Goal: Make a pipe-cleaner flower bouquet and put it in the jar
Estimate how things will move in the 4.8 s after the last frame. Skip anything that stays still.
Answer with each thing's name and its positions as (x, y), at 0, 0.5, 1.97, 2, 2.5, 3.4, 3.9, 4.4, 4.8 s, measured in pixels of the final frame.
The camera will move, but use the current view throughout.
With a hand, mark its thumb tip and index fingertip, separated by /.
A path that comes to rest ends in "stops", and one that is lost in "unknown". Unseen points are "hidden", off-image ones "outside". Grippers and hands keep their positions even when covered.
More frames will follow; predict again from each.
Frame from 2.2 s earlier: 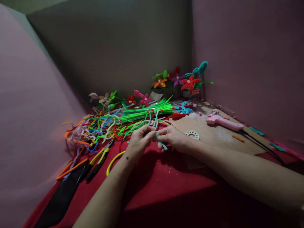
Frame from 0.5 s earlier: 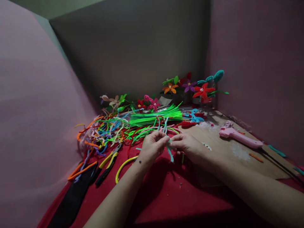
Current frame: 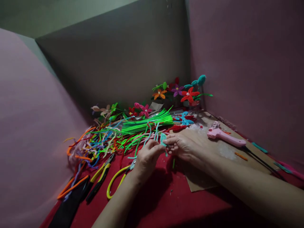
mint green pipe-cleaner petal: (163, 140) (164, 141) (165, 154) (164, 154) (163, 154) (162, 151) (162, 151) (162, 150) (162, 147)
left hand: (161, 151)/(167, 151) (162, 152)/(169, 152) (164, 159)/(168, 156) (163, 159)/(167, 156) (161, 159)/(163, 152) (163, 155)/(158, 156) (161, 154)/(157, 158) (164, 156)/(161, 156) (166, 155)/(164, 155)
right hand: (164, 142)/(168, 141) (166, 147)/(167, 145) (167, 158)/(166, 159) (166, 157)/(166, 159) (166, 157)/(167, 160) (165, 155)/(166, 157) (163, 157)/(164, 160) (161, 150)/(164, 153) (161, 148)/(165, 149)

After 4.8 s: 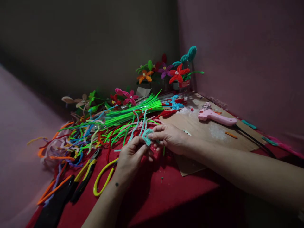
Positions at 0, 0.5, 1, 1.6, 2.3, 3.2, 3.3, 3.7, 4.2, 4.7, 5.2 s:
left hand: (152, 145)/(151, 145) (153, 148)/(150, 152) (153, 143)/(152, 142) (154, 143)/(154, 148) (149, 142)/(149, 143) (151, 143)/(148, 143) (151, 143)/(148, 142) (150, 142)/(149, 140) (150, 141)/(149, 142) (149, 140)/(148, 142) (148, 140)/(147, 145)
right hand: (147, 138)/(151, 139) (151, 134)/(154, 133) (150, 137)/(152, 135) (150, 133)/(154, 138) (149, 137)/(151, 137) (151, 140)/(150, 143) stops

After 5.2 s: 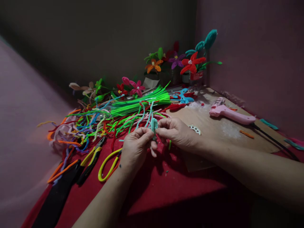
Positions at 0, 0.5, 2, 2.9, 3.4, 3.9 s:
mint green pipe-cleaner petal: (154, 125) (152, 125) (157, 130) (155, 128) (156, 126) (150, 132)
left hand: (155, 132)/(154, 137) (154, 132)/(153, 135) (157, 135)/(155, 140) (156, 133)/(155, 138) (154, 133)/(151, 131) (152, 132)/(150, 131)
right hand: (156, 132)/(158, 136) (154, 131)/(156, 135) (154, 124)/(159, 131) (155, 123)/(159, 132) (153, 129)/(160, 136) (152, 141)/(158, 145)

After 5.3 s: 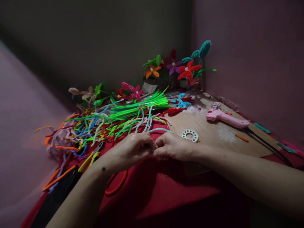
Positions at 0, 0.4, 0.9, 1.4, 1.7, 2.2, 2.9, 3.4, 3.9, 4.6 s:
mint green pipe-cleaner petal: (152, 151) hidden hidden hidden hidden (152, 145) (154, 134) (154, 140) (155, 130) (164, 116)
left hand: (150, 151)/(155, 153) (152, 149)/(155, 156) (154, 151)/(153, 154) (152, 150)/(153, 155) (152, 149)/(154, 154) (151, 138)/(148, 147) (154, 133)/(154, 130) (155, 133)/(152, 140) (158, 131)/(156, 136) (169, 129)/(167, 133)
right hand: (158, 156)/(160, 159) (158, 158)/(162, 158) (157, 158)/(161, 159) (158, 158)/(161, 159) (159, 157)/(160, 160) (154, 149)/(160, 151) (155, 141)/(160, 144) (154, 144)/(160, 147) (156, 139)/(161, 141) (160, 120)/(160, 124)

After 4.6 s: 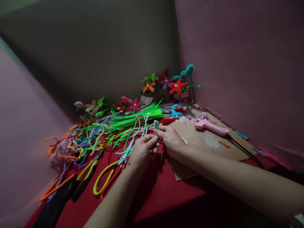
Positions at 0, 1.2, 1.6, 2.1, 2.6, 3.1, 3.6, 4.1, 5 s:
mint green pipe-cleaner petal: (156, 126) (156, 126) (150, 131) (148, 138) (148, 143) (150, 146) (150, 143) (150, 147) (150, 147)
left hand: (160, 137)/(159, 141) (163, 139)/(159, 149) (152, 137)/(150, 140) (149, 136)/(147, 142) (150, 138)/(148, 146) (150, 137)/(148, 144) (150, 137)/(149, 141) (148, 137)/(146, 142) (152, 141)/(150, 147)
right hand: (153, 130)/(153, 133) (152, 130)/(156, 133) (151, 136)/(156, 141) (148, 145)/(152, 149) (148, 145)/(149, 151) (150, 143)/(150, 146) (147, 146)/(151, 150) (148, 150)/(152, 152) (149, 152)/(154, 155)

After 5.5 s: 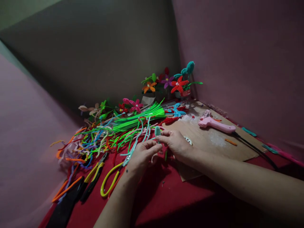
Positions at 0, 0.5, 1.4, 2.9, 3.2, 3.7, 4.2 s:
mint green pipe-cleaner petal: (158, 132) (160, 131) (155, 145) (156, 135) (158, 140) stops
left hand: (162, 144)/(160, 151) (163, 141)/(162, 153) (155, 139)/(153, 143) (157, 139)/(156, 144) (158, 142)/(157, 147) (161, 142)/(158, 150) (158, 141)/(156, 149)
right hand: (155, 138)/(158, 140) (157, 135)/(158, 138) (155, 150)/(158, 152) (155, 138)/(156, 139) (156, 135)/(159, 138) (157, 135)/(163, 140) (157, 135)/(162, 140)

